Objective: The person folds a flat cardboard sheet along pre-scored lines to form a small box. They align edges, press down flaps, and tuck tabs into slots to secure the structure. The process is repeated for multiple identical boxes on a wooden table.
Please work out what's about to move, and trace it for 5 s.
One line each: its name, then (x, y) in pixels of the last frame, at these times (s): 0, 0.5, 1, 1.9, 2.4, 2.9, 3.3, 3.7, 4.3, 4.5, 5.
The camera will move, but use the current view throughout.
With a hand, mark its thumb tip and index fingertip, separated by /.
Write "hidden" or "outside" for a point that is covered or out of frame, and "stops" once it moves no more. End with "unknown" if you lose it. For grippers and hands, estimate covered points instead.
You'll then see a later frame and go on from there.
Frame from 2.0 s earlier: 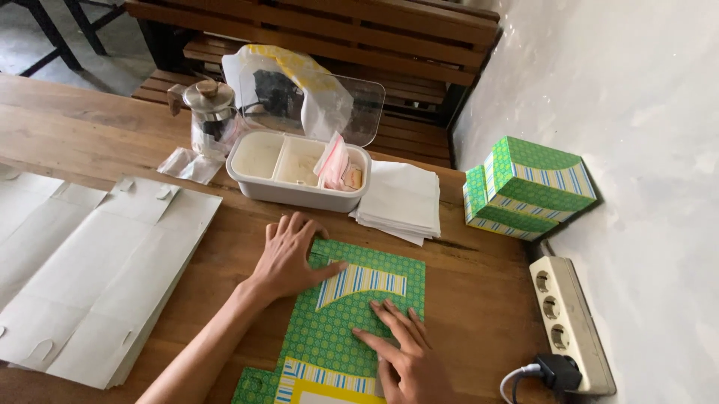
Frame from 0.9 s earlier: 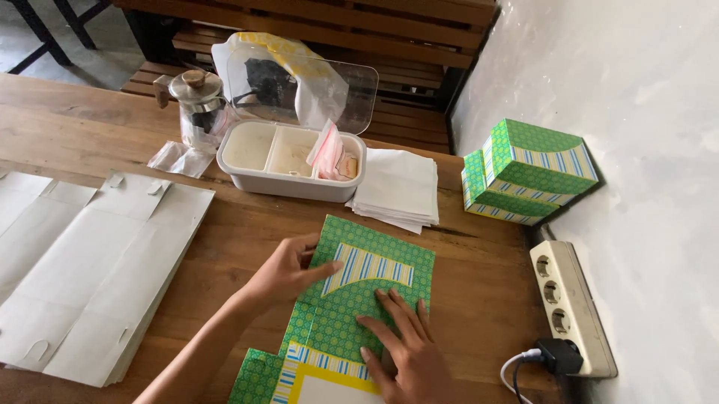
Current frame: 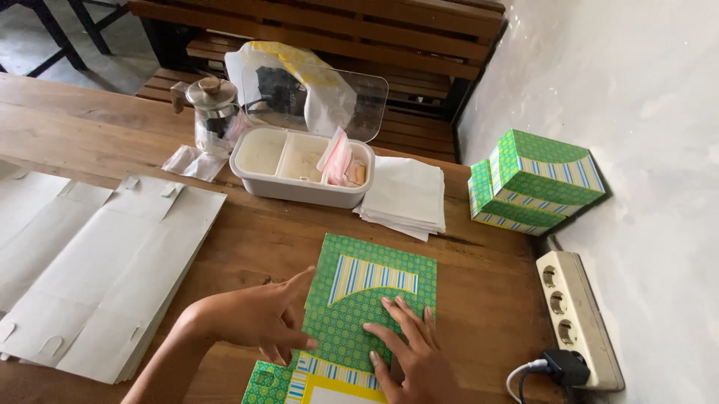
green patterned cardboard box blank: (354, 328) (352, 331) (356, 336) stops
left hand: (317, 349)/(322, 277) (300, 355)/(329, 264) (322, 357)/(343, 269) (323, 335)/(326, 250) (315, 371)/(330, 253) (321, 325)/(329, 253) (322, 341)/(332, 258) (316, 370)/(337, 259) (324, 322)/(333, 268) (326, 316)/(334, 266) (323, 348)/(334, 268)
right hand: (374, 354)/(365, 329) (372, 355)/(367, 328) (369, 358)/(362, 326) (357, 379)/(336, 348) stops

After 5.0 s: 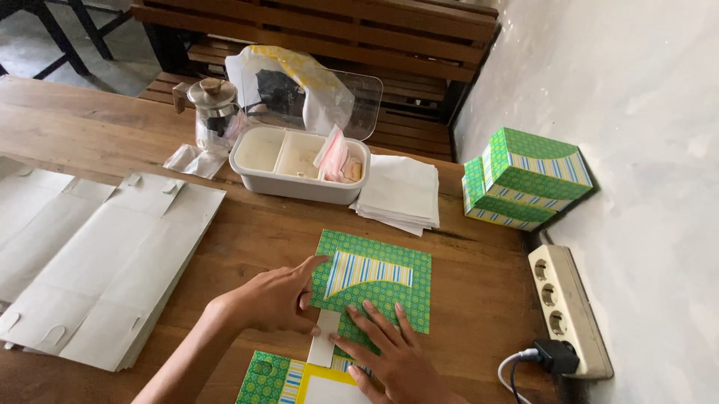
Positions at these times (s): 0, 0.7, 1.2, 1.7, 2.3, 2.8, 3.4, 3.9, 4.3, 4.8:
left hand: (317, 334)/(328, 258) (309, 350)/(332, 255) (320, 316)/(331, 251) (318, 322)/(330, 252) (311, 361)/(333, 253) (314, 337)/(331, 255) (314, 330)/(330, 254) (308, 362)/(333, 253) (309, 364)/(334, 255) (320, 311)/(330, 253)

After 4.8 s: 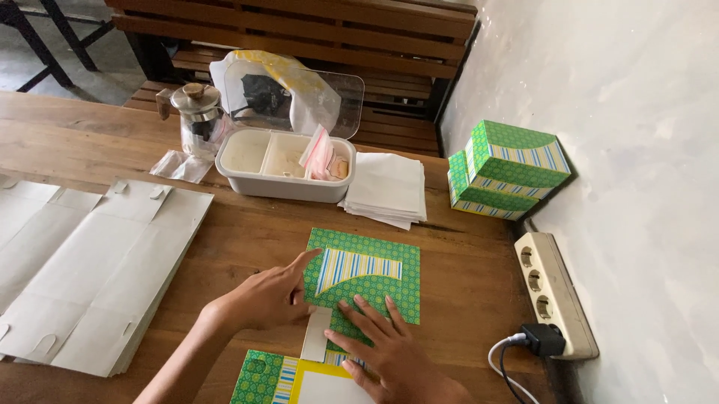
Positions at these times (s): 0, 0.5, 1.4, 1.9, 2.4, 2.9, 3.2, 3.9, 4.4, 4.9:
green patterned cardboard box blank: (344, 324) (355, 330) (352, 288) (348, 325) (351, 329) (349, 330) (353, 329) (345, 325) (335, 331) (339, 317)
left hand: (312, 308)/(321, 251) (302, 331)/(316, 322) (303, 285)/(284, 283) (277, 354)/(276, 352) (306, 336)/(299, 348) (328, 336)/(312, 336) (356, 343)/(367, 310) (316, 361)/(361, 333) (351, 352)/(366, 310) (370, 326)/(383, 291)
right hand: (346, 363)/(328, 334) (408, 341)/(397, 338) (413, 304)/(411, 308) (400, 357)/(431, 363) (381, 341)/(408, 362) (355, 344)/(391, 360) (410, 322)/(420, 324) (427, 299)/(431, 286) (414, 307)/(425, 286) (418, 306)/(423, 298)

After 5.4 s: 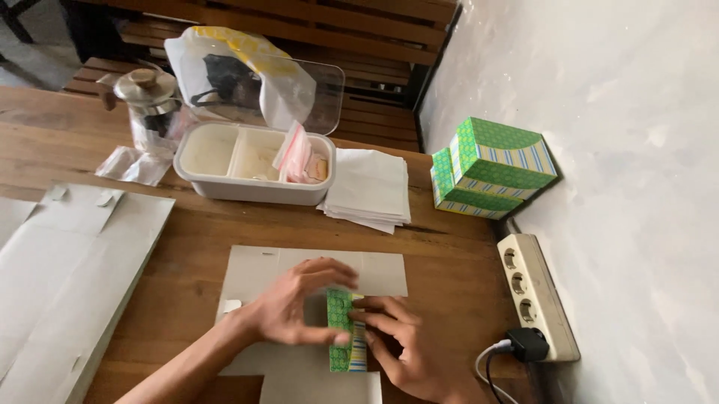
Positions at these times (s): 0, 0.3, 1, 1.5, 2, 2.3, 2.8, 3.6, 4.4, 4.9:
left hand: (345, 341)/(355, 286) (339, 339)/(350, 309) (347, 363)/(355, 302) (338, 379)/(356, 300) (339, 379)/(357, 300) (341, 375)/(354, 302) (336, 380)/(357, 302) (331, 386)/(355, 306) stops
right hand: (363, 332)/(348, 316) (362, 310)/(355, 288) (361, 314)/(365, 266) (358, 346)/(365, 267) (363, 372)/(366, 265) (360, 344)/(365, 268) (363, 305)/(370, 260) (359, 371)/(362, 273) (360, 307)/(358, 273) (354, 349)/(357, 277)

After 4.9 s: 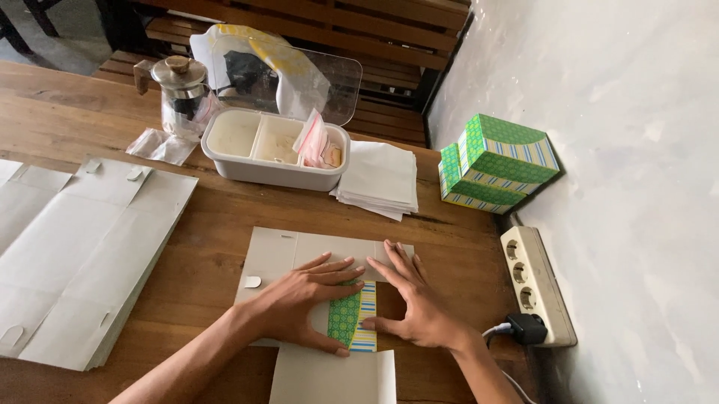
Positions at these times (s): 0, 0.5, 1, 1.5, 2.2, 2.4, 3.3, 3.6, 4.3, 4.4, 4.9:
left hand: (342, 359)/(364, 286) (342, 360)/(363, 286) (342, 359)/(364, 287) (342, 357)/(364, 287) (268, 315)/(257, 236) (285, 298)/(247, 245) (251, 344)/(231, 299) (269, 315)/(239, 268) (311, 277)/(300, 262) (306, 288)/(308, 279) (301, 299)/(302, 265)
right hand: (363, 325)/(366, 261) (363, 336)/(368, 260) (369, 294)/(366, 258) (369, 317)/(368, 261) (369, 324)/(370, 264) (369, 316)/(368, 267) (379, 372)/(387, 340) (369, 358)/(329, 310) (360, 372)/(320, 308) (359, 372)/(331, 297) (349, 368)/(320, 305)

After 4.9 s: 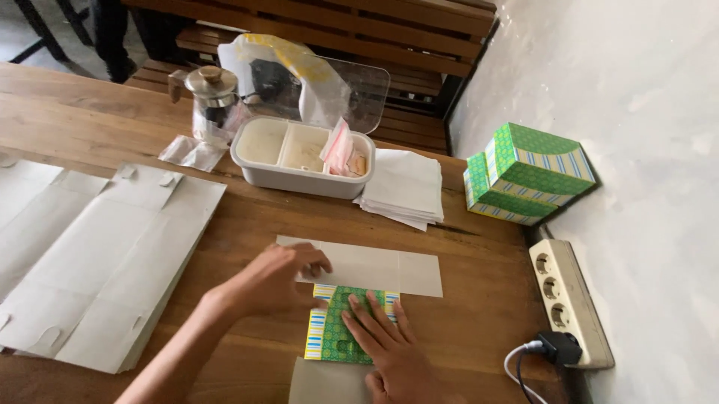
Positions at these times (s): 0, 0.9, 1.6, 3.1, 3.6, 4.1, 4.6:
left hand: (325, 309)/(326, 274) (315, 334)/(322, 272) (316, 339)/(328, 278) (315, 345)/(333, 250) (322, 318)/(333, 243) (315, 291)/(334, 246) (318, 337)/(336, 247)

